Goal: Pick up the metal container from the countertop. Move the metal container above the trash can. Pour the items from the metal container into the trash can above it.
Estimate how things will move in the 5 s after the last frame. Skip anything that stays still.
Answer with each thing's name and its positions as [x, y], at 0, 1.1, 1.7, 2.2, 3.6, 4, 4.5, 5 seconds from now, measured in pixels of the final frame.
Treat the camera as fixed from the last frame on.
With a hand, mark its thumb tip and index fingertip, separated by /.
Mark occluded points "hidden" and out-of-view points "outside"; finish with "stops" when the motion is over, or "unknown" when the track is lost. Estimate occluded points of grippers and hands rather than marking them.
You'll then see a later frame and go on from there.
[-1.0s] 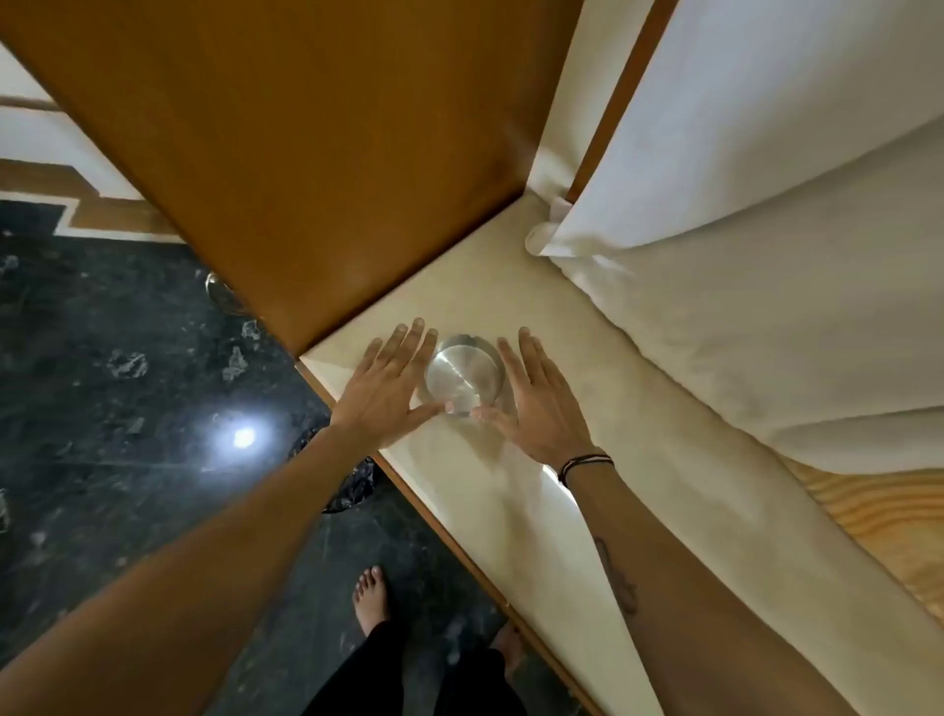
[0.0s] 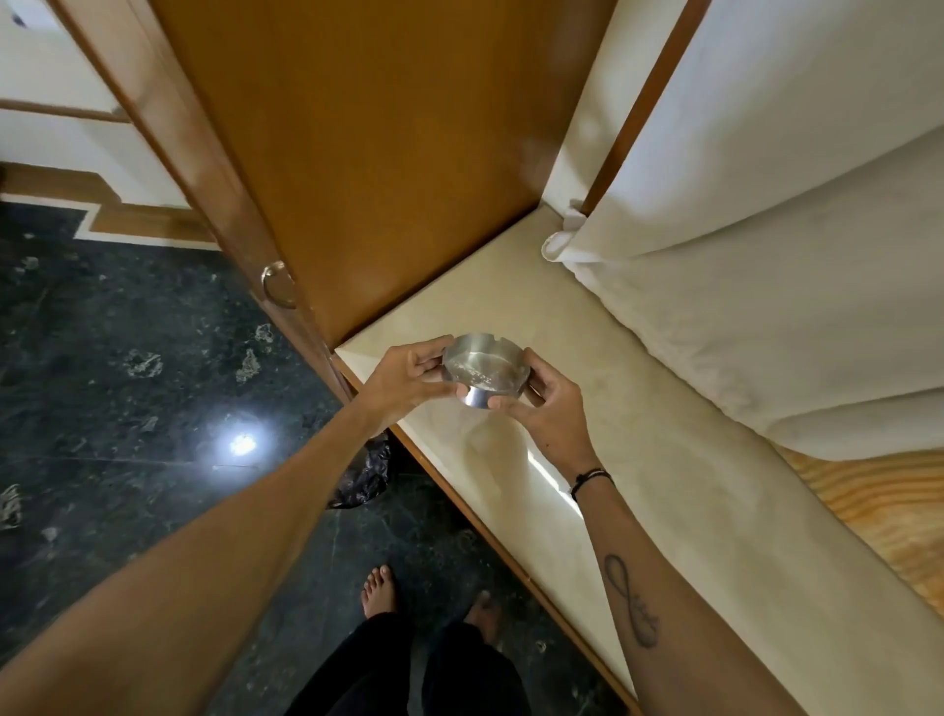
round steel container: [485, 368] [289, 476] [329, 460] [346, 450] [351, 455] stops
left hand: [457, 403]/[464, 349] [249, 514]/[256, 465] [313, 466]/[314, 452] [319, 426]/[325, 448] [331, 440]/[347, 444] [325, 447]/[340, 454] [306, 452]/[334, 472] [325, 450]/[337, 456]
right hand: [488, 408]/[508, 360] [300, 506]/[322, 462] [346, 458]/[349, 458] [358, 449]/[362, 454] [344, 495]/[338, 455] [344, 493]/[336, 457] [341, 490]/[335, 447] [337, 495]/[331, 445]

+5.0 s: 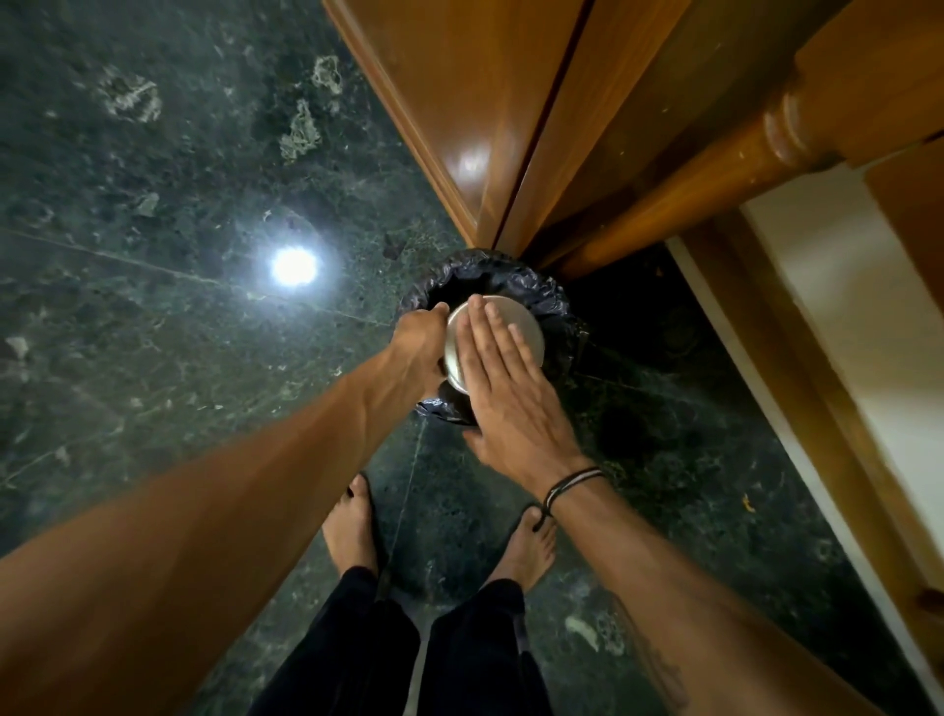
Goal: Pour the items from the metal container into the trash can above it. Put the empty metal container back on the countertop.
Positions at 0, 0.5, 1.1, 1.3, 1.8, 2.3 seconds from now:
round steel container: [493, 343] [492, 340] [600, 356] hidden hidden hidden
left hand: [440, 308]/[457, 323] [439, 303]/[460, 321] outside/[432, 150] unknown
right hand: [467, 410]/[475, 306] [486, 417]/[501, 312] unknown

